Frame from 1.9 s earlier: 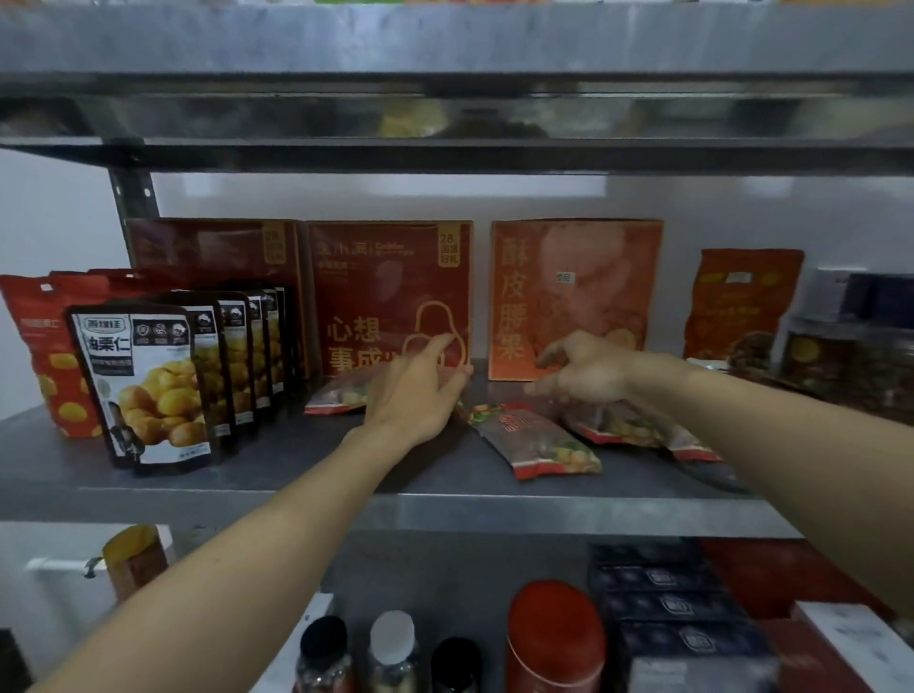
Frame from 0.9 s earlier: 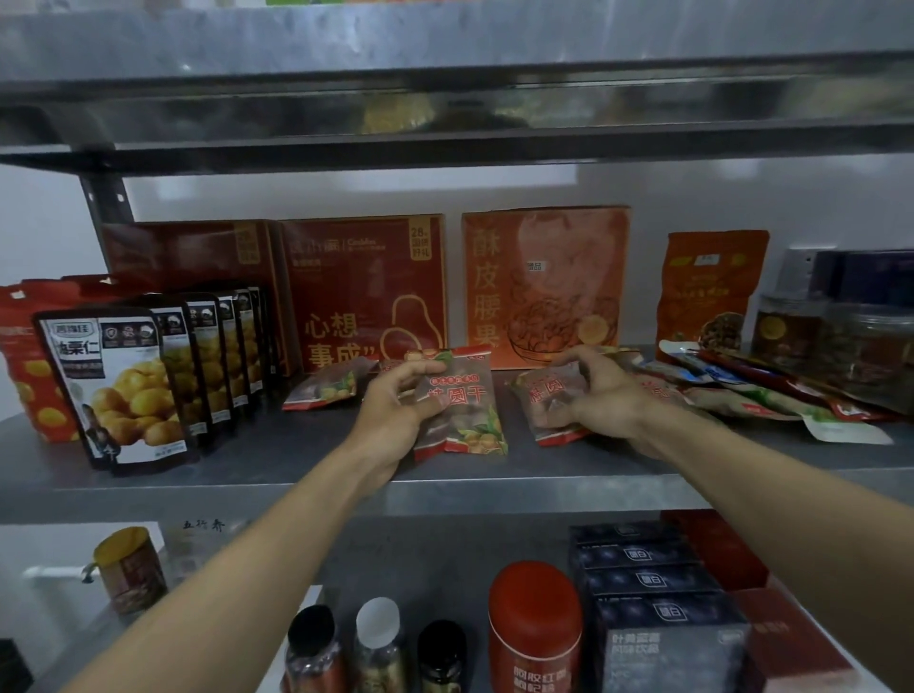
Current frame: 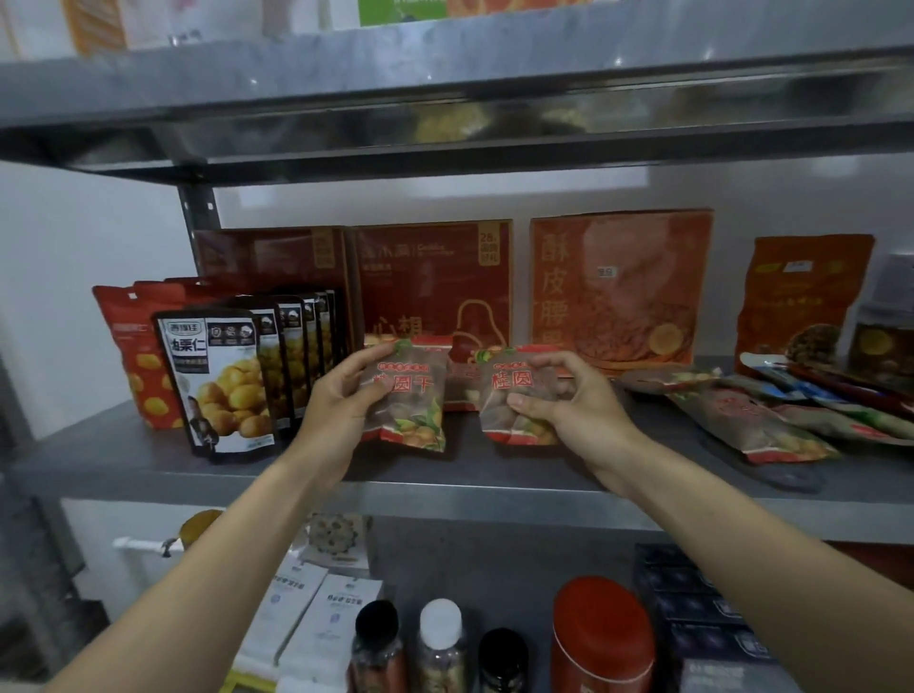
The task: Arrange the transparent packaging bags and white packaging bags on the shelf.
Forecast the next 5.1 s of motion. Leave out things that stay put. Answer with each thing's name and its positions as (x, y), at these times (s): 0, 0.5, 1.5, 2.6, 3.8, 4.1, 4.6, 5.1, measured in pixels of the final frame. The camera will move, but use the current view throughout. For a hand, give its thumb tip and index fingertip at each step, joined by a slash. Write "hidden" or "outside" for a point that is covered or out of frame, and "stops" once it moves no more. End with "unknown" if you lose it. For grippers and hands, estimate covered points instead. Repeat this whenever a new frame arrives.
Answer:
clear snack bag with red trim: (406, 393) (386, 432) (379, 432) (364, 431) stops
clear snack bag with red trim: (518, 394) (449, 422) (438, 429) (543, 421) (543, 421) (543, 421) (543, 421) (493, 428)
clear snack bag with red trim: (664, 380) (664, 380) (664, 380) (689, 378) (581, 339) (565, 355) (558, 385) (534, 377)
clear snack bag with red trim: (750, 424) (750, 424) (750, 424) (759, 421) (739, 367) (702, 357) (658, 381) (556, 419)
left hand: (390, 377)/(397, 347) (366, 409)/(383, 388) (363, 388)/(367, 380) (675, 366)/(660, 350) (569, 363)/(570, 332) (554, 371)/(554, 345) (543, 365)/(539, 352) (503, 402)/(500, 377)
right hand: (510, 403)/(523, 366) (448, 407)/(470, 393) (438, 413)/(460, 394) (732, 406)/(741, 388) (702, 387)/(730, 307) (672, 378)/(685, 312) (633, 394)/(644, 337) (533, 413)/(551, 374)

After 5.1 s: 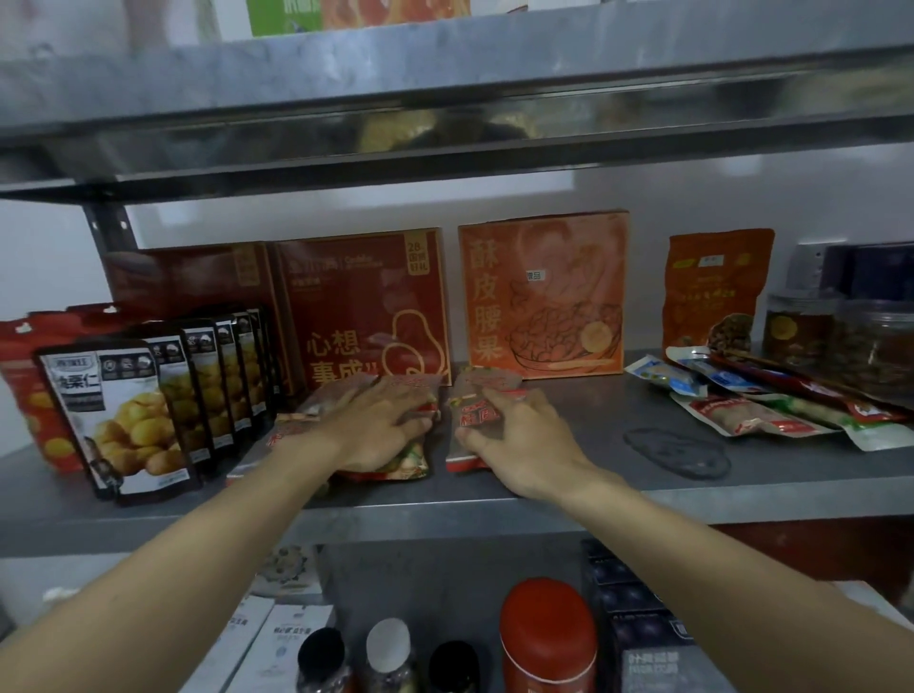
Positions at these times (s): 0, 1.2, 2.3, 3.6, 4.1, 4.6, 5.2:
clear snack bag with red trim: (388, 450) (353, 445) (346, 452) (356, 450) stops
clear snack bag with red trim: (478, 429) (477, 447) (458, 450) (432, 452) stops
white and blue peanut packet: (665, 376) (665, 376) (665, 376) (665, 376) (665, 376) (678, 376) (622, 361)
white and blue peanut packet: (718, 373) (718, 373) (718, 373) (718, 373) (718, 373) (718, 373) (701, 348)
left hand: (433, 413)/(433, 388) (400, 424)/(407, 396) (385, 426)/(393, 398) (625, 390)/(606, 320) (668, 377)/(646, 351) (664, 380)/(661, 370) (600, 381)/(591, 367)
right hand: (457, 424)/(478, 381) (439, 436)/(434, 398) (415, 435)/(419, 403) (648, 377)/(669, 315) (743, 363)/(726, 326) (715, 385)/(698, 367) (712, 358)/(713, 354)

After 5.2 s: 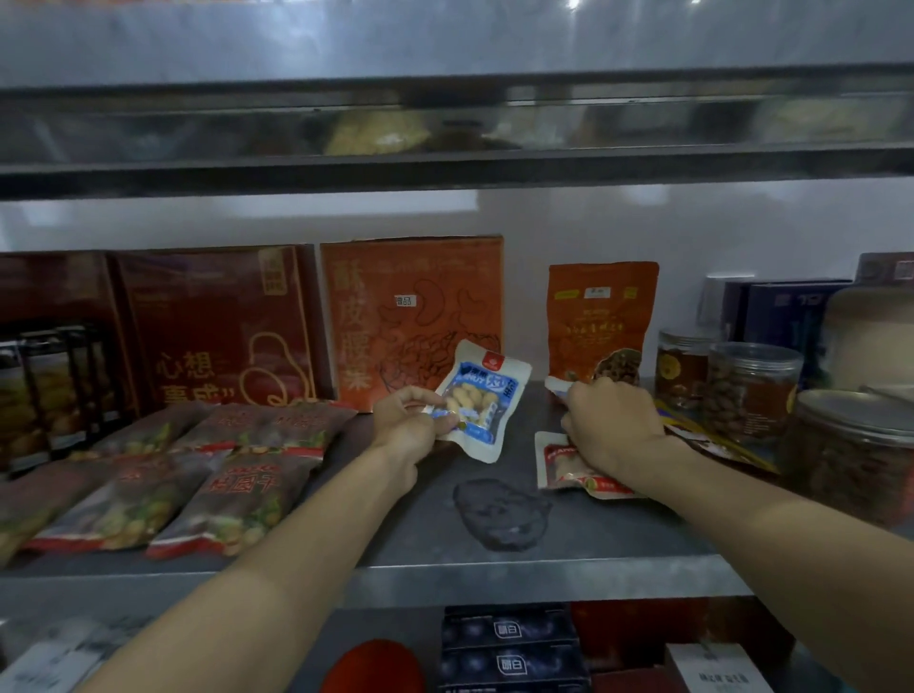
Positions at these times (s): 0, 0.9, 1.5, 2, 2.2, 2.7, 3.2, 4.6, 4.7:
white and blue peanut packet: (478, 400) (443, 389) (427, 349) (410, 339) (409, 341) (400, 413) (396, 420) (377, 484) (378, 485)
white and blue peanut packet: (561, 389) (477, 399) (483, 403) (460, 375) (465, 373) (508, 401) (497, 412) (437, 484) (434, 483)
left hand: (454, 420)/(443, 405) (448, 415)/(464, 412) (451, 382)/(447, 384) (436, 382)/(436, 377) (442, 388)/(434, 374) (398, 445)/(398, 423) (397, 450)/(396, 433) (362, 494)/(393, 453) (361, 496)/(393, 459)
right hand: (565, 402)/(572, 396) (466, 447)/(513, 394) (494, 395)/(491, 355) (471, 410)/(487, 387) (467, 395)/(474, 384) (527, 393)/(535, 385) (517, 401)/(508, 374) (435, 481)/(435, 451) (435, 472)/(433, 452)

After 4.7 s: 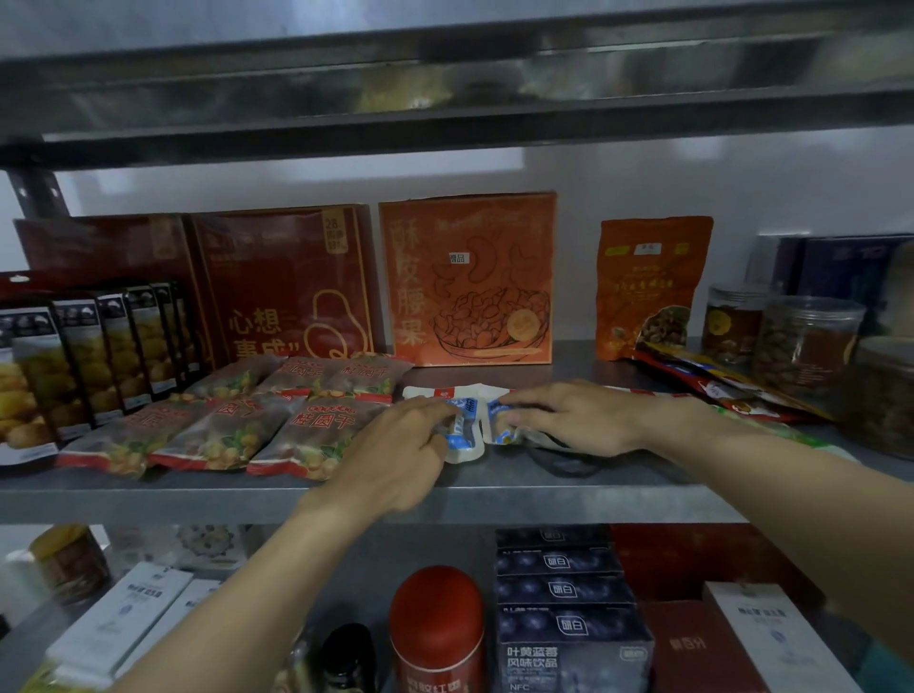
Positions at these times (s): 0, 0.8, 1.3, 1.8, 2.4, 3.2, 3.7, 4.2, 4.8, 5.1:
white and blue peanut packet: (504, 417) (526, 420) (540, 422) stops
white and red peanut packet: (628, 400) (628, 400) (727, 425) (735, 425) (685, 376) (450, 340) (454, 370) (449, 372) (449, 372) (455, 378)
white and green peanut packet: (785, 432) (785, 432) (796, 448) (768, 448) (756, 418) (548, 348) (512, 371) (506, 374) (507, 372) (515, 375)
left hand: (435, 430)/(459, 400) (611, 384)/(613, 357) (679, 432)/(643, 382) (686, 450)/(668, 407) (654, 418)/(646, 369) (457, 378)/(448, 342) (466, 372)/(458, 361) (496, 412)/(484, 375) (495, 412)/(482, 373) (496, 391)/(485, 370)
right hand: (502, 409)/(494, 396) (639, 379)/(616, 346) (723, 425)/(725, 407) (704, 421)/(750, 416) (687, 400)/(717, 381) (529, 350)/(539, 336) (509, 355)/(515, 364) (478, 393)/(496, 365) (478, 409)/(505, 351) (506, 372)/(521, 347)

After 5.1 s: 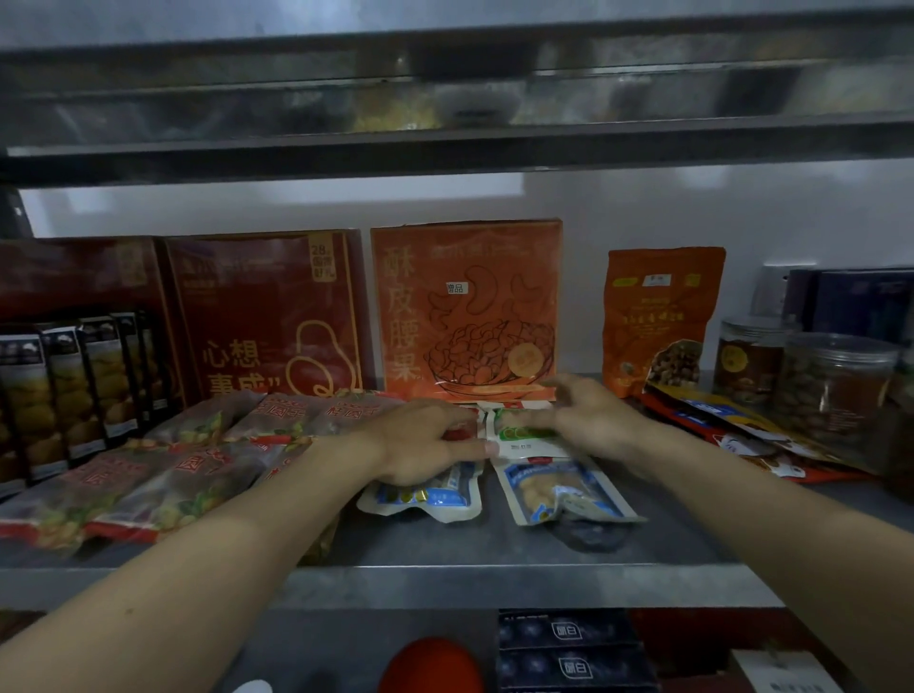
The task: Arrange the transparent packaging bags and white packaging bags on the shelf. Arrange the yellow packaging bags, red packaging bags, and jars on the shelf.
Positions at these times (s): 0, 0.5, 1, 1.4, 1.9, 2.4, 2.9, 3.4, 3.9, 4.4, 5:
white and red peanut packet: (454, 426) (450, 414) (442, 418) (435, 422) stops
white and green peanut packet: (524, 427) (524, 425) (561, 437) stops
yellow pine nut bag: (734, 402) (734, 402) (734, 402) (734, 402) (734, 407) (728, 390) (730, 348) (614, 359) (643, 377) (619, 398) (608, 431)
red nut bag with lucky cat: (735, 442) (735, 442) (735, 442) (735, 442) (759, 450) (712, 385) (657, 310) (818, 364) (853, 331) (758, 423) (708, 450)
left hand: (500, 442)/(486, 413) (500, 457)/(502, 426) (580, 416)/(581, 356) (737, 452)/(722, 394) (729, 426)/(748, 425) (706, 424)/(717, 421) (726, 388)/(719, 380) (615, 393)/(602, 368) (637, 414)/(630, 389) (677, 461)/(644, 423) (703, 454)/(653, 447)
right hand: (510, 418)/(526, 387) (540, 440)/(542, 426) (587, 407)/(603, 350) (722, 410)/(728, 388) (751, 466)/(735, 443) (767, 449)/(753, 417) (769, 409)/(753, 386) (829, 396)/(828, 388) (885, 355)/(885, 346) (783, 424)/(799, 411) (741, 442)/(748, 435)

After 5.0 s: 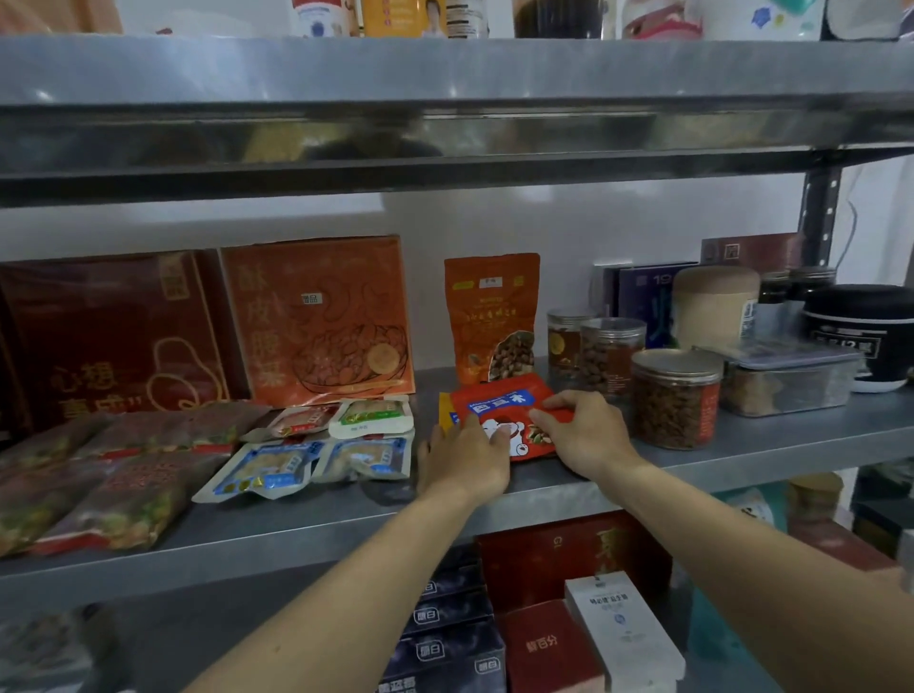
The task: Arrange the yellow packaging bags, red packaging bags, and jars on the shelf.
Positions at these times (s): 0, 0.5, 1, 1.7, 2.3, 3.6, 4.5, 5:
yellow pine nut bag: (448, 412) (449, 443) stops
left hand: (502, 419)/(478, 420) (497, 417)/(475, 422) (477, 364)/(451, 343) (465, 323)/(461, 320) (459, 335)/(425, 319) (558, 321)/(563, 297) (577, 315)/(577, 309) (568, 326)/(567, 307)
right hand: (528, 406)/(541, 401) (522, 405)/(538, 408) (507, 368)/(531, 354) (491, 330)/(522, 335) (492, 341)/(513, 342) (566, 304)/(580, 294) (579, 312)/(575, 314) (567, 324)/(568, 322)

